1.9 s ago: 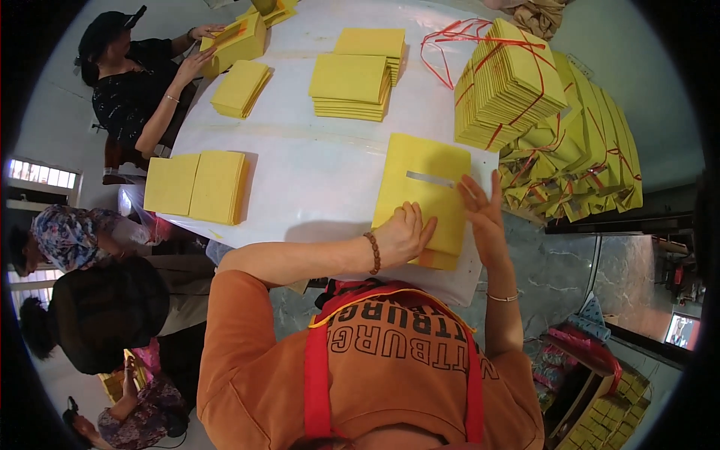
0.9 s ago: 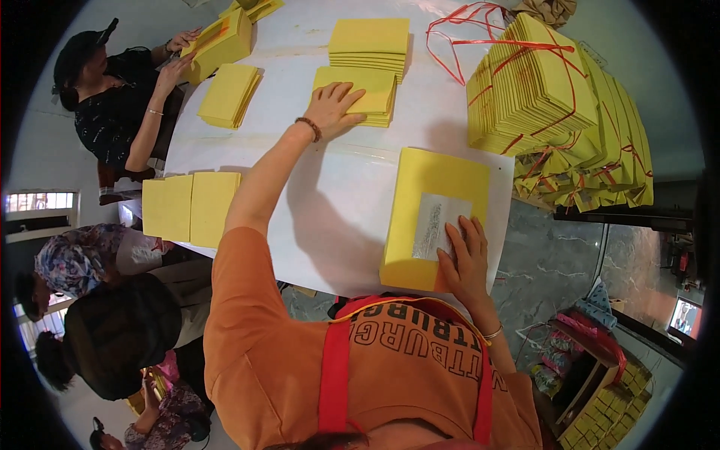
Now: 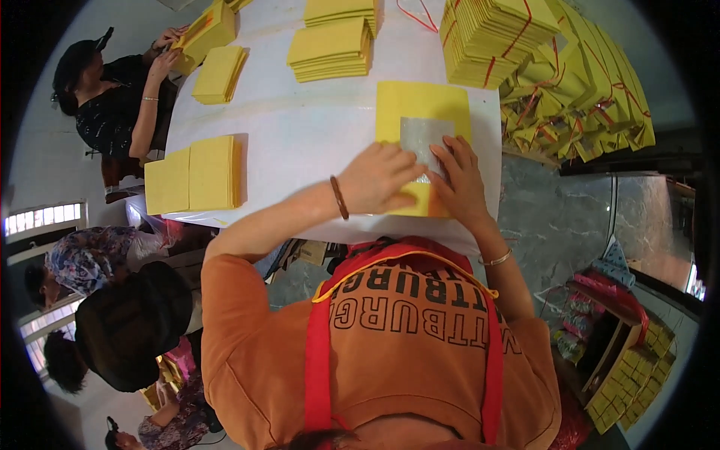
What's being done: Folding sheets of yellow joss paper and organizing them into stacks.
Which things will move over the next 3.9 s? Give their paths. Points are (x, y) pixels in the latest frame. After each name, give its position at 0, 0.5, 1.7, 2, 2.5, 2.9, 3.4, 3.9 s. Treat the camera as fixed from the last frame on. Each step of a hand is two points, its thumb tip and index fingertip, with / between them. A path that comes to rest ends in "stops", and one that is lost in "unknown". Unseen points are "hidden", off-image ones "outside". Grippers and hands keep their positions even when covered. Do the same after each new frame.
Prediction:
yellow joss paper sheet with silver foil: (423, 144) (420, 147) (419, 147) (419, 144) (419, 145) (419, 141) (421, 149) (417, 185)
left hand: (403, 202)/(420, 170) (406, 205)/(409, 188) (399, 201)/(412, 184) (397, 187)/(405, 175) (396, 210)/(414, 190) (390, 182)/(394, 166) (382, 179)/(392, 157) (379, 216)/(396, 201)
right hand: (433, 173)/(436, 149) (454, 165)/(448, 155) (457, 167)/(449, 148) (449, 176)/(448, 149) (452, 172)/(450, 147) (453, 173)/(448, 150) (449, 178)/(447, 163) (449, 229)/(444, 220)

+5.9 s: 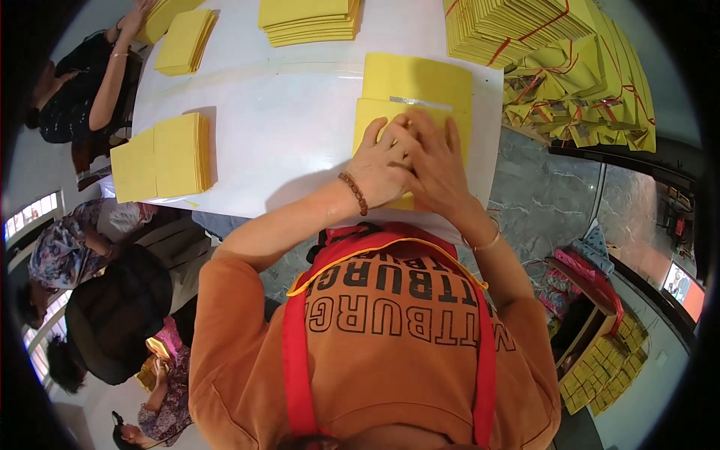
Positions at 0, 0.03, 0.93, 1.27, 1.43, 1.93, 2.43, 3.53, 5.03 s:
yellow joss paper sheet with silver foil: (411, 152) (412, 152) (406, 152) (408, 157) (410, 154) outside (311, 7) (300, 7) (300, 7)
yellow joss paper sheet with silver foil: (417, 79) (417, 79) (417, 79) (417, 79) (417, 79) (417, 79) (417, 79) (417, 79) (414, 124)
left hand: (413, 172)/(428, 140) (414, 173)/(428, 140) (401, 188)/(419, 139) (402, 178)/(424, 140) (413, 168)/(434, 139) (291, 1)/outside (324, 35)/(327, 4) (393, 200)/(413, 182) (387, 182)/(385, 175)
right hand: (401, 161)/(408, 122) (394, 165)/(400, 125) (404, 145)/(412, 107) (432, 134)/(445, 92) (449, 120)/(465, 81) (443, 140)/(452, 108) (421, 154)/(425, 128) (438, 162)/(444, 140) (457, 150)/(442, 142)

